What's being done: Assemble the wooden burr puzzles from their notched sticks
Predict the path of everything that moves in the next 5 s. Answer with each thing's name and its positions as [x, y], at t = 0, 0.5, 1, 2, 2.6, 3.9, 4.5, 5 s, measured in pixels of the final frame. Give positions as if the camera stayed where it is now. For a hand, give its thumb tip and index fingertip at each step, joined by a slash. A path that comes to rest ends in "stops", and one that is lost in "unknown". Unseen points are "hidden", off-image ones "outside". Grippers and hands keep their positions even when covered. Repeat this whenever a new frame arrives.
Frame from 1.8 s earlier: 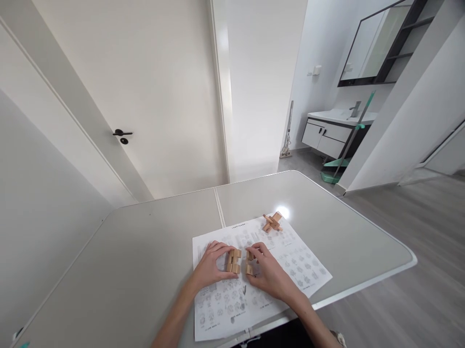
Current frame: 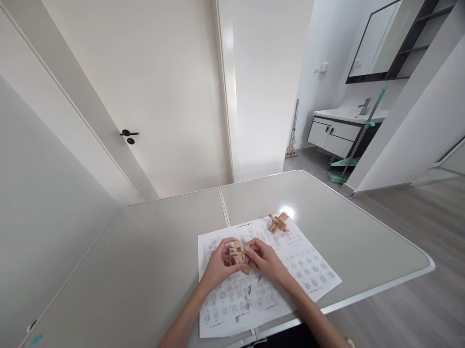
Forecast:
chunky wooden burr puzzle: [236, 253] [235, 254] [238, 255] [236, 257] [232, 249] [230, 246] [237, 252] [238, 251]
short notched wooden stick: [243, 250] [242, 251] [241, 251] [237, 255] [232, 245] [230, 242] hidden hidden
short notched wooden stick: [246, 269] [246, 269] [246, 269] [246, 269] [245, 262] [240, 252] [244, 251] hidden
left hand: [246, 266]/[238, 243] [247, 269]/[239, 245] [240, 254]/[243, 246] [243, 263]/[243, 250] [241, 259]/[233, 238] [240, 254]/[231, 236] [242, 263]/[237, 242] [241, 264]/[239, 246]
right hand: [247, 248]/[245, 250] [246, 246]/[247, 254] [245, 244]/[250, 256] [244, 247]/[244, 254] [247, 272]/[248, 251] [250, 250]/[246, 255] [245, 248]/[248, 256] [240, 253]/[244, 260]

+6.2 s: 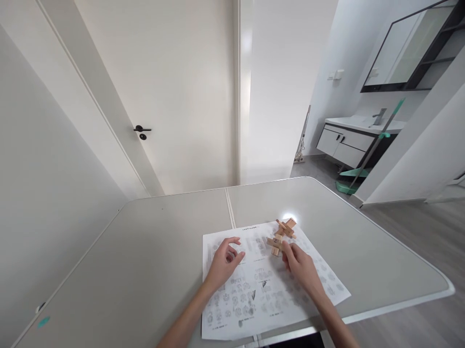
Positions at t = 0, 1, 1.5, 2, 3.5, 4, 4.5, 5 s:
chunky wooden burr puzzle: [277, 245] [300, 250] stops
left hand: [244, 252]/[242, 243] [242, 251]/[242, 248] [242, 250]/[242, 249] [242, 250]/[243, 253] [243, 251]/[244, 255] [242, 253]/[243, 256] [239, 251]/[241, 252] [241, 249]/[242, 251]
right hand: [284, 242]/[285, 260] [309, 245]/[314, 253] [277, 265]/[280, 274] stops

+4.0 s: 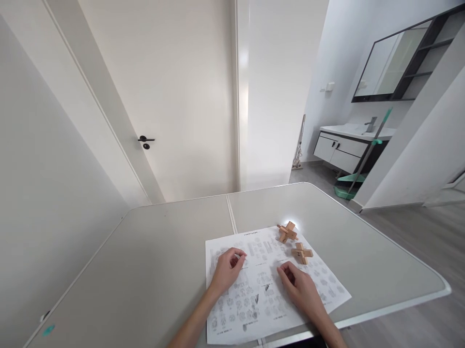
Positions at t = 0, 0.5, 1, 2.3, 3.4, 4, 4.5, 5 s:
left hand: [245, 256]/[246, 259] [243, 254]/[244, 256] [244, 252]/[245, 255] [229, 245]/[231, 247] [241, 258]/[242, 260] [238, 255]/[239, 258] stops
right hand: [279, 269]/[282, 278] [279, 269]/[283, 278] [280, 268]/[283, 277] [280, 270]/[284, 278] [280, 269]/[283, 278] [283, 266]/[287, 276] [277, 238]/[280, 249] [288, 231]/[287, 242]

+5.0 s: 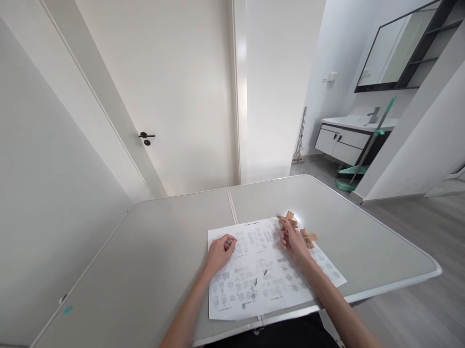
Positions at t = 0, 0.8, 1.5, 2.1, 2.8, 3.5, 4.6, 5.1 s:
wooden cross puzzle of flat slats: [288, 221] [285, 219] [242, 248] [243, 249] [245, 250] stops
left hand: [236, 242]/[237, 244] [236, 242]/[237, 244] [247, 268]/[245, 232] [254, 267]/[247, 237] [255, 268]/[248, 238] [254, 266]/[252, 238] stops
right hand: [285, 220]/[284, 230] [286, 220]/[286, 228] [254, 250]/[256, 262] [255, 250]/[249, 250] [256, 251]/[252, 252] [259, 242]/[258, 250] [256, 246]/[262, 258] [257, 245]/[262, 257]

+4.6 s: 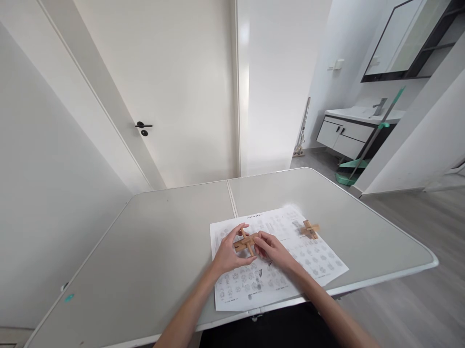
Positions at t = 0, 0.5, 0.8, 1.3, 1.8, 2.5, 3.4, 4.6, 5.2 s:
wooden cross puzzle of flat slats: [246, 243] [247, 242] [248, 242] [248, 243] [250, 236] [261, 221] [253, 229] [250, 242] hidden
flat slotted wooden slat: hidden hidden hidden hidden hidden [238, 232] [226, 228] stops
left hand: [255, 259]/[249, 225] [255, 258]/[250, 227] [257, 259]/[251, 228] [257, 261]/[250, 224] [255, 251]/[253, 234] [239, 231]/[240, 229] [225, 226]/[225, 229] [242, 233]/[243, 240] [243, 233]/[244, 239]
right hand: [255, 237]/[260, 249] [255, 236]/[260, 248] [257, 236]/[260, 247] [256, 235]/[259, 251] [259, 231]/[257, 247] [270, 222]/[264, 233] [263, 228]/[258, 240] [259, 243]/[250, 236] [262, 238]/[259, 234]

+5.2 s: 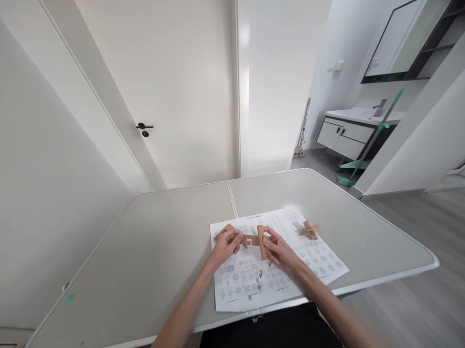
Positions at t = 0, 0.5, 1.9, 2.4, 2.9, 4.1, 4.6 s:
flat notched wooden slat: [250, 241] [251, 240] [245, 239] [240, 231] stops
flat slotted wooden slat: [262, 243] [265, 241] [254, 240] [244, 239] stops
left hand: [243, 234]/[244, 240] [244, 234]/[244, 241] [251, 243]/[242, 243] [242, 236]/[233, 240] [238, 234]/[233, 239] [230, 230]/[230, 231] [246, 244]/[241, 227]
right hand: [262, 239]/[260, 235] [266, 235]/[260, 233] [254, 240]/[252, 235] [258, 234]/[258, 229] [258, 236]/[258, 232] [256, 239]/[255, 238] [254, 248]/[248, 242]

